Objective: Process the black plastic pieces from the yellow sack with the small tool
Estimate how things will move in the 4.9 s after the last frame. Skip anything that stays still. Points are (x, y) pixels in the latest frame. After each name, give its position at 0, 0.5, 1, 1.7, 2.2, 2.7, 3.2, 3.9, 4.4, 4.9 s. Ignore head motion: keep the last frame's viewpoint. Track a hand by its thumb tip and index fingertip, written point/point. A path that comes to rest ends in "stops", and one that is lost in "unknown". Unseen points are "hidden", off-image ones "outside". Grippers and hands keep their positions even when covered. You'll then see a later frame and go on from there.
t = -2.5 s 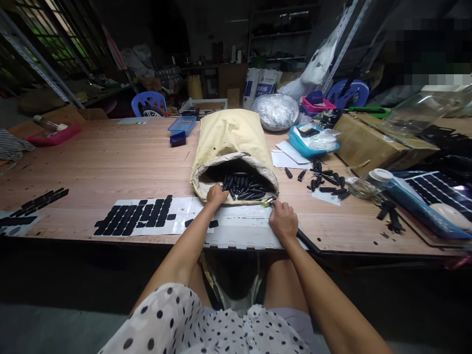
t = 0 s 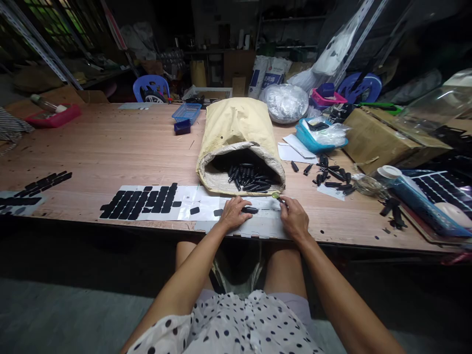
small yellow-tipped hammer with black handle: (294, 215) (294, 216) (294, 216) (294, 214) (294, 215) (293, 217) (294, 216) (271, 224) (273, 226) (293, 217)
black plastic piece: (249, 209) (248, 208) (261, 233) hidden hidden hidden hidden hidden hidden hidden
left hand: (249, 214)/(251, 207) (246, 208)/(247, 209) (261, 236)/(258, 232) (228, 265)/(230, 260) (254, 227)/(255, 227) (232, 177)/(231, 177) (244, 211)/(246, 207) (248, 212)/(249, 208) stops
right hand: (282, 204)/(277, 198) (282, 204)/(279, 198) (282, 203)/(280, 198) (281, 203)/(280, 197) (281, 203)/(280, 198) (280, 204)/(278, 199) (280, 203)/(279, 198) (261, 212)/(255, 206) (263, 214)/(256, 207) (282, 203)/(276, 198)

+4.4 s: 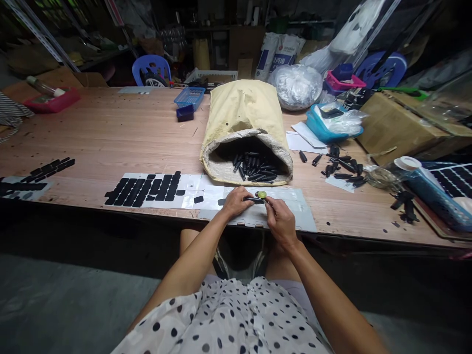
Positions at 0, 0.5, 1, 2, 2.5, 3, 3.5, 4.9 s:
small yellow-tipped hammer with black handle: (277, 216) (297, 208) (296, 207) (294, 208) (294, 209) (294, 206) stops
black plastic piece: hidden hidden hidden hidden (230, 164) (251, 201) stops
left hand: (252, 202)/(254, 199) (252, 204)/(253, 198) (252, 204)/(252, 203) (243, 172)/(241, 177) (229, 165)/(228, 168) (249, 202)/(251, 200) stops
right hand: (267, 204)/(260, 198) (286, 194)/(281, 189) (284, 194)/(282, 189) (282, 195)/(281, 189) (282, 195)/(281, 189) (283, 193)/(281, 188) (284, 194)/(281, 188) (287, 194)/(283, 188)

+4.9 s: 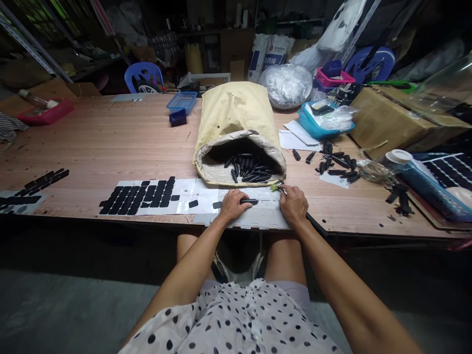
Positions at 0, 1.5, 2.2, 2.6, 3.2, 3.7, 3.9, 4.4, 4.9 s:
small yellow-tipped hammer with black handle: (295, 206) (291, 205) (291, 206) (290, 206) (292, 205) (293, 204) (293, 205) (272, 214) (275, 218)
black plastic piece: hidden hidden hidden (235, 170) (246, 200) stops
right hand: (283, 193)/(279, 187) (279, 192)/(278, 187) (278, 194)/(277, 189) (279, 194)/(278, 188) (279, 193)/(279, 187) (280, 193)/(279, 187) (281, 193)/(277, 186) (260, 204)/(254, 197) (265, 204)/(258, 198)

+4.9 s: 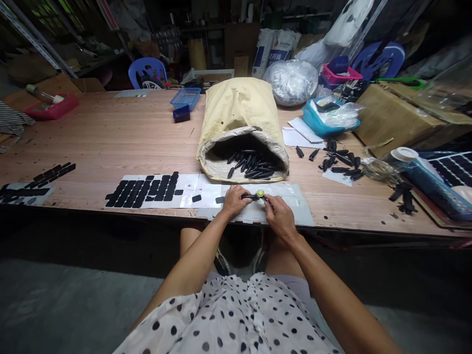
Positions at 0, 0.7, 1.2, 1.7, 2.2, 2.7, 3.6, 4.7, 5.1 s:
small yellow-tipped hammer with black handle: (277, 213) (293, 200) (291, 199) (291, 200) (290, 200) (292, 200) (286, 204) (296, 200) (295, 200)
black plastic piece: (231, 173) (231, 173) (231, 173) (231, 174) (246, 191) (247, 197) (249, 197) hidden hidden
left hand: (249, 199)/(251, 196) (252, 205)/(252, 203) (238, 246)/(239, 240) (239, 183)/(238, 183) (245, 193)/(245, 190) (250, 201)/(249, 197) (251, 201)/(250, 198) (241, 254)/(244, 248) (236, 167)/(236, 165)
right hand: (268, 200)/(260, 193) (281, 188)/(280, 182) (280, 188)/(279, 183) (279, 188)/(279, 183) (279, 188)/(279, 183) (280, 188)/(275, 182) (274, 193)/(268, 187) (282, 188)/(281, 183) (282, 189)/(281, 184)

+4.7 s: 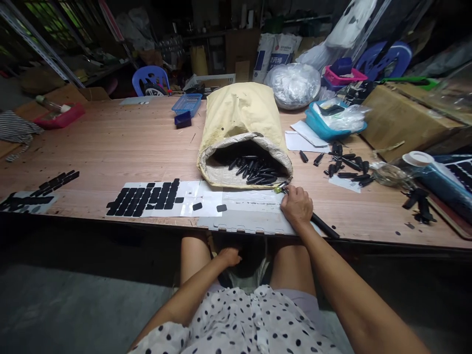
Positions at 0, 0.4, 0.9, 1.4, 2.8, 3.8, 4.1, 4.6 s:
black plastic piece: hidden hidden (236, 172) (252, 205) (254, 206) hidden hidden hidden
left hand: (244, 264)/(248, 257) (237, 173)/(238, 171) (239, 176)/(237, 174) (250, 209)/(251, 204) (254, 209)/(252, 205) (245, 267)/(244, 264) (258, 205)/(254, 208) (242, 166)/(239, 170)

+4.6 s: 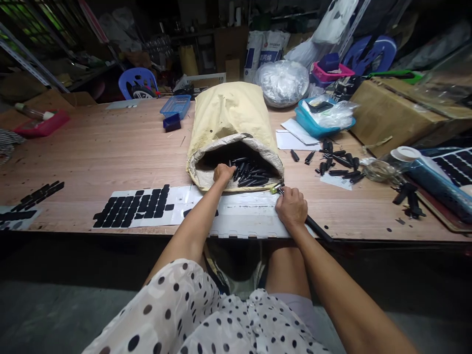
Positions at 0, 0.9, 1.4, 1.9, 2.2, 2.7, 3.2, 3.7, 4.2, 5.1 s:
small yellow-tipped hammer with black handle: (295, 208) (297, 208) (263, 220) (271, 223) (297, 208) (294, 208) (295, 209) (298, 211) (266, 223) (266, 225)
left hand: (235, 168)/(232, 173) (241, 209)/(241, 204) stops
right hand: (282, 196)/(281, 191) (284, 195)/(281, 189) (250, 209)/(244, 203) (259, 209)/(254, 203) (282, 195)/(277, 189) (281, 195)/(280, 190) (280, 197)/(279, 189) (287, 204)/(284, 201) (256, 215)/(250, 210) (256, 217)/(249, 208)

